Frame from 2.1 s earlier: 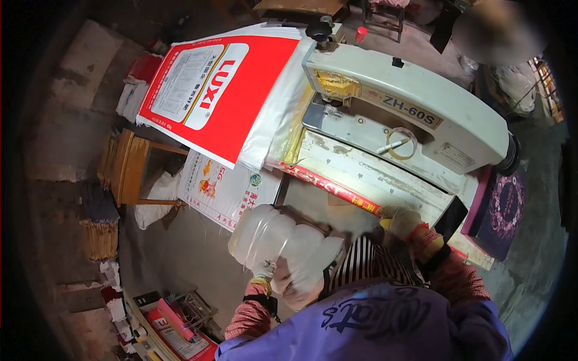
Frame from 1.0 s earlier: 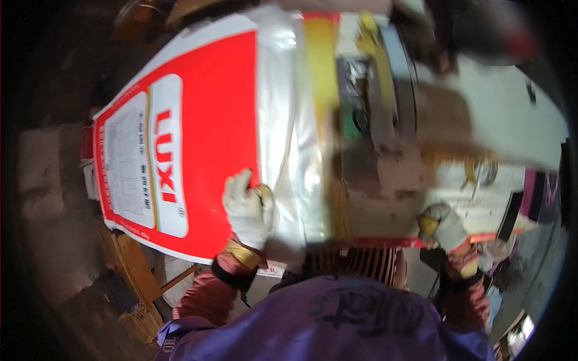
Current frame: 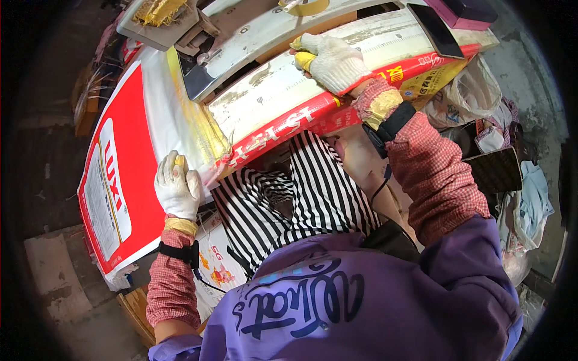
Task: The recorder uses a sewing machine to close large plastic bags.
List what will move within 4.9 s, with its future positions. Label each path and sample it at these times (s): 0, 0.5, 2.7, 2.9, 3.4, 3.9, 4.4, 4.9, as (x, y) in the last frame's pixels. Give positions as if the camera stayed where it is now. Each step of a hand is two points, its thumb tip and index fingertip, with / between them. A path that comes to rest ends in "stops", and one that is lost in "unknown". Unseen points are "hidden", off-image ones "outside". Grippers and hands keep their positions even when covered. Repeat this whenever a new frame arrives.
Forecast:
red and white LUXI plastic bag: (119, 171) (119, 171) (122, 209) (122, 200) (145, 233) (133, 189) (138, 191) (144, 200)
left hand: (190, 173)/(182, 158) (192, 170)/(183, 156) (144, 270)/(149, 267) (180, 289)/(187, 280) (133, 123)/(134, 119) (89, 45)/(88, 47) (68, 42)/(67, 44) (76, 41)/(76, 39)
right hand: (298, 56)/(295, 48) (302, 53)/(300, 47) (152, 147)/(152, 147) (162, 88)/(162, 91) (141, 180)/(141, 174) (152, 242)/(145, 236) (184, 124)/(189, 108) (189, 145)/(198, 133)

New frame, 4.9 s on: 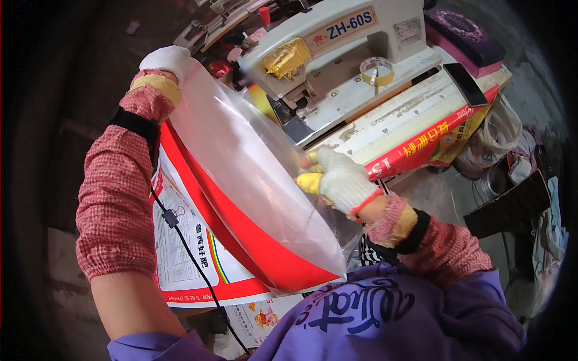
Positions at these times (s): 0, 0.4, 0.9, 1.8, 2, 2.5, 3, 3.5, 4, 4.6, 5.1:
red and white LUXI plastic bag: (226, 226) (223, 226) (249, 226) (264, 216) (263, 219) (254, 191) (259, 183) (250, 141) (235, 164) (239, 185) (231, 173)
left hand: (185, 62)/(181, 60) (184, 59)/(179, 58) (241, 94)/(242, 94) (270, 117)/(273, 116) (270, 125)/(269, 126) (259, 76)/(257, 76) (266, 110)/(262, 108) (314, 209)/(298, 199) (300, 264)/(296, 262) (327, 267)/(318, 262) (324, 267)/(320, 262)
right hand: (301, 178)/(305, 171) (287, 209)/(292, 197) (288, 214)/(287, 209) (371, 207)/(362, 193) (373, 210)/(364, 196) (326, 150)/(321, 146) (302, 136)/(303, 135) (302, 138)/(302, 135) (299, 140)/(299, 141) (307, 143)/(316, 126) (303, 149)/(304, 132)

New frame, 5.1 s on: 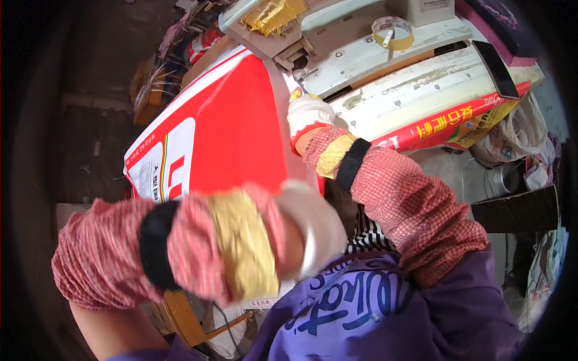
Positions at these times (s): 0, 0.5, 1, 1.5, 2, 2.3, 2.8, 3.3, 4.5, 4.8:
red and white LUXI plastic bag: (212, 144) (214, 138) (221, 126) (222, 129) (227, 149) (226, 134) (232, 144) (228, 144) (231, 116) (228, 150)
left hand: (304, 262)/(303, 254) (300, 260)/(298, 258) (256, 249)/(264, 226) (280, 207)/(261, 171) (274, 257)/(274, 244) (263, 202)/(243, 164) (282, 231)/(285, 190) (263, 212)/(276, 209) (309, 229)/(316, 219) (251, 128)/(272, 109)
right hand: (302, 114)/(305, 95) (299, 108)/(305, 96) (295, 111)/(300, 101) (303, 113)/(307, 103) (302, 112)/(305, 99) (300, 109)/(304, 101) (300, 111)/(305, 99) (300, 110)/(306, 101) (298, 119)/(304, 111) (305, 115)/(308, 109)

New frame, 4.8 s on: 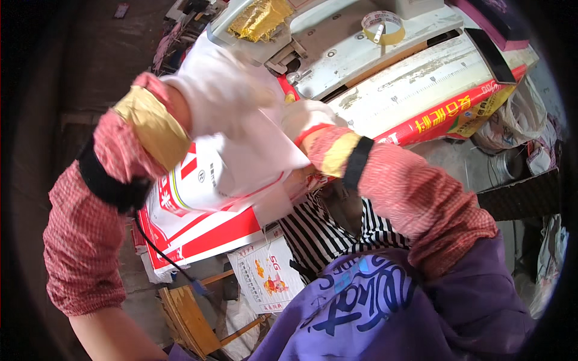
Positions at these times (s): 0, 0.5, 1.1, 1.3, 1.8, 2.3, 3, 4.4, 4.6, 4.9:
red and white LUXI plastic bag: (226, 162) (229, 134) (222, 153) (215, 158) (186, 99) (161, 124) (176, 133) (207, 202) (186, 214) (210, 182)
white pen: (379, 32) (379, 32) (379, 32) (379, 32) (379, 32) hidden hidden hidden (384, 81) (309, 158)
left hand: (245, 140)/(263, 119) (294, 202)/(297, 187) (300, 252)/(287, 231) (317, 229)/(316, 225) (268, 91)/(264, 89) (168, 174)/(167, 166) (179, 217)/(179, 215) (145, 288)/(138, 287) (175, 245)/(172, 236) (260, 220)/(258, 212)
right hand: (298, 121)/(302, 114) (312, 145)/(312, 118) (327, 158)/(326, 145) (315, 132)/(318, 123) (291, 113)/(285, 103) (383, 37)/(375, 22) (280, 126)/(279, 113) (399, 82)/(404, 84) (385, 54)/(378, 57) (320, 86)/(297, 116)

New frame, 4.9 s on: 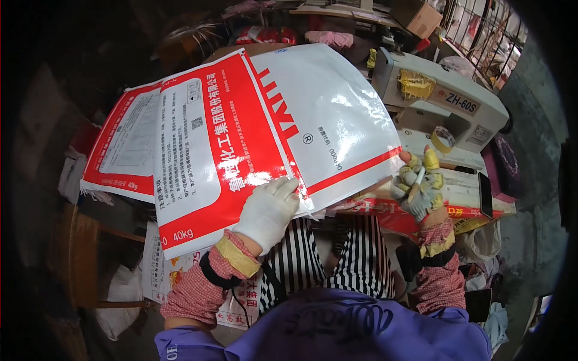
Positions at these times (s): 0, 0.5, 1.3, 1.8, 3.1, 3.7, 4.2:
red and white LUXI plastic bag: (266, 140) (260, 144) (258, 155) (265, 149) (254, 138) (237, 141) (228, 142)
white pen: (417, 183) (343, 163) (342, 187) (343, 183) hidden hidden hidden
left hand: (288, 209)/(291, 200) (296, 201)/(303, 184) (312, 210)/(302, 184) (311, 208)/(305, 184) (227, 225)/(219, 197) (247, 231)/(233, 199) (202, 227)/(199, 211)
right hand: (429, 151)/(409, 155) (327, 157)/(327, 155) (315, 194)/(321, 190) (319, 194)/(324, 191) (403, 159)/(405, 138) (341, 180)/(344, 152) (340, 157)/(335, 132)

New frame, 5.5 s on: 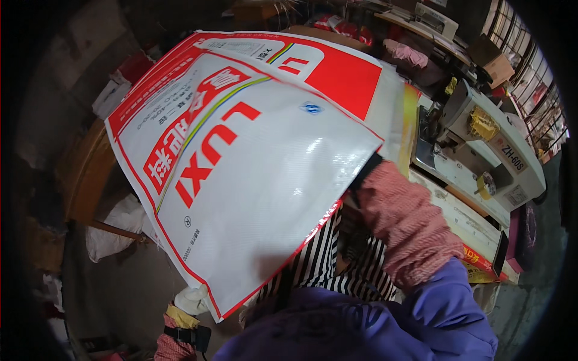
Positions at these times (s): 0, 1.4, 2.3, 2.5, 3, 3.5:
red and white LUXI plastic bag: (230, 158) (182, 224) (203, 225) (201, 222) (204, 226) (207, 221)
left hand: (205, 285)/(217, 276) (214, 303)/(217, 299) (229, 284)/(224, 281) (220, 272)/(214, 269) (228, 292)/(222, 287) (227, 287)/(221, 281)
right hand: (354, 152)/(356, 142) (282, 215)/(279, 204) (354, 236)/(345, 221) (372, 229)/(363, 214) (374, 230)/(368, 217) (377, 228)/(371, 219)

